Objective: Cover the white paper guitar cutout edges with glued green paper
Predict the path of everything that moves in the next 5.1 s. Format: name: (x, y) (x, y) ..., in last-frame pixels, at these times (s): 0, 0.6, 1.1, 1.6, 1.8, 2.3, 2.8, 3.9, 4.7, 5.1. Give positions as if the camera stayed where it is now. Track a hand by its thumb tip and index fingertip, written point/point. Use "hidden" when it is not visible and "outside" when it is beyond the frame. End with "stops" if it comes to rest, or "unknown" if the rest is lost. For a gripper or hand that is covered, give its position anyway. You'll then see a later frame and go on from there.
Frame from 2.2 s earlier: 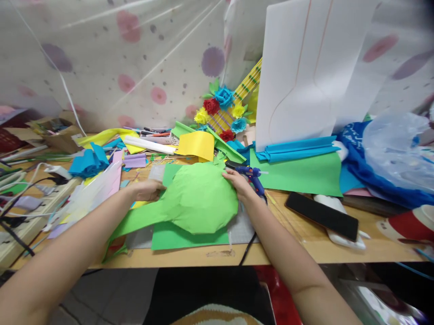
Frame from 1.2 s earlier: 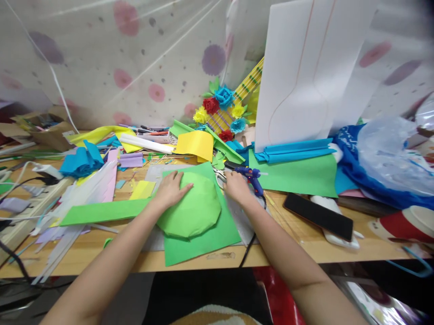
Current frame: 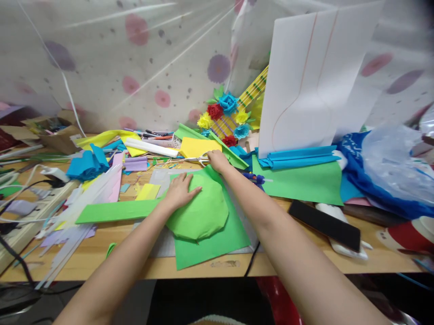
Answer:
green-covered paper guitar cutout: (195, 208) (191, 209) (188, 214) (184, 215) (181, 215) (188, 210) stops
green paper sheet: (209, 235) (206, 232) (197, 234) (195, 235) (193, 236) (198, 229) stops
white-handled scissors: (201, 161) (205, 161) (205, 161) (205, 161) (205, 161) (205, 161) (203, 161) (233, 180) hidden hidden
yellow paper sheet: (199, 147) (199, 147) (199, 147) (199, 147) (199, 147) (199, 147) (199, 147) (219, 128) (210, 136) (213, 137)
left hand: (201, 188)/(192, 175) (186, 179)/(182, 173) (180, 176)/(180, 172) (189, 185)/(183, 174) (184, 185)/(178, 175) (192, 181)/(185, 172) (183, 170)/(182, 166) (184, 177)/(181, 174) (168, 158)/(169, 157) (163, 157)/(169, 150)
right hand: (210, 159)/(208, 158) (208, 195)/(208, 179) (208, 190)/(211, 176) (208, 182)/(208, 172) (209, 174)/(207, 171) (215, 178)/(215, 168) (213, 163)/(211, 164) (236, 143)/(241, 131) (216, 150)/(214, 141) (210, 155)/(207, 148)

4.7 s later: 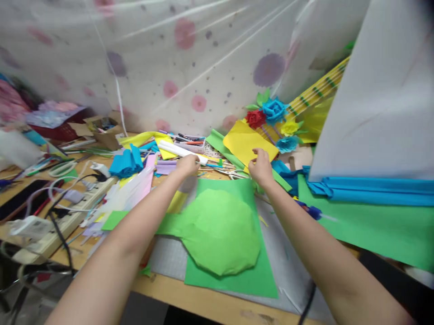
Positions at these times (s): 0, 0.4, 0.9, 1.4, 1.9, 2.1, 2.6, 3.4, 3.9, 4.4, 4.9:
orange marker pen: hidden hidden (198, 141) (194, 138) (237, 179) (251, 184) (254, 187) (262, 187) (266, 186) stops
left hand: (199, 163)/(200, 161) (194, 161)/(200, 154) (192, 146)/(193, 141) (187, 141)/(186, 141) (229, 186)/(230, 185) (239, 190)/(236, 192) (242, 193)/(238, 195) (212, 176)/(213, 169) (227, 204)/(220, 189) (228, 200)/(222, 187) (230, 199)/(223, 186)
right hand: (255, 161)/(252, 149) (247, 166)/(244, 157) (245, 174)/(239, 168) (244, 176)/(240, 172) (245, 171)/(243, 177) (248, 181)/(244, 185) (249, 184)/(244, 190) (254, 183)/(254, 182) (268, 180)/(261, 182) stops

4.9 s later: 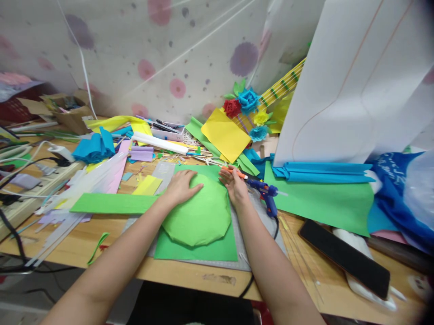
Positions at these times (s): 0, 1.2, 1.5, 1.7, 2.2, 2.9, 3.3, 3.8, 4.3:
orange marker pen: (236, 172) (222, 169) (226, 178) (235, 176) (237, 172) (231, 175) (221, 179) stops
left hand: (202, 185)/(197, 174) (202, 185)/(197, 175) (202, 185)/(197, 175) (188, 167)/(192, 164) (195, 181)/(193, 179) (204, 192)/(204, 183) stops
right hand: (233, 167)/(229, 168) (216, 180)/(214, 174) (228, 173)/(221, 172) (238, 172)/(231, 169) (233, 173)/(234, 170) (228, 171)/(229, 173) (212, 185)/(216, 177) stops

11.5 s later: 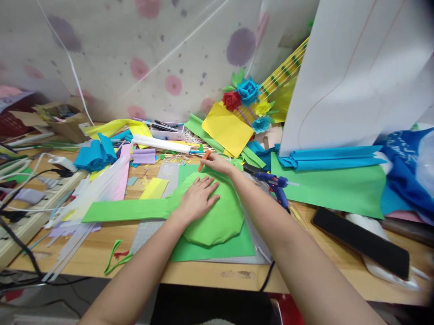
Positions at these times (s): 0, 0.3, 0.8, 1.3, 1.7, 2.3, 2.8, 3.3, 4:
orange marker pen: (204, 161) (218, 164) (243, 174) (255, 191) (258, 205) (202, 250) (179, 257) (195, 262) (248, 242)
left hand: (219, 196)/(219, 184) (219, 196)/(219, 184) (218, 196)/(218, 183) (219, 196)/(218, 183) (219, 196)/(218, 183) (213, 197)/(217, 183) (214, 198)/(219, 184) (214, 199)/(218, 184) (218, 207)/(218, 183)
right hand: (200, 161)/(201, 163) (214, 164)/(215, 168) (239, 174)/(239, 180) (250, 191)/(248, 191) (252, 206)/(253, 208) (192, 252)/(187, 242) (176, 250)/(178, 247) (189, 259)/(190, 254) (240, 250)/(232, 246)

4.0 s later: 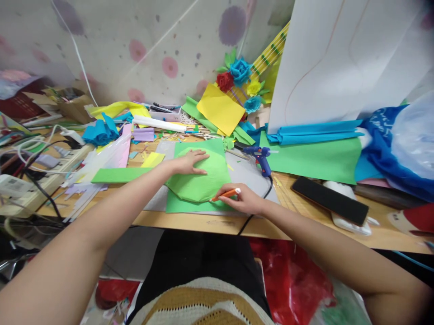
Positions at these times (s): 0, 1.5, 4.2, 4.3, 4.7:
green-covered paper guitar cutout: (195, 176) (196, 175) hidden (188, 108) (189, 109)
orange marker pen: (227, 193) (237, 158) (229, 141) (232, 146) (228, 151)
left hand: (207, 173)/(209, 156) (163, 175)/(168, 157) unknown
right hand: (220, 198)/(216, 199) (231, 156)/(228, 153) (222, 151)/(223, 147) (226, 157)/(227, 154) (228, 152)/(229, 154)

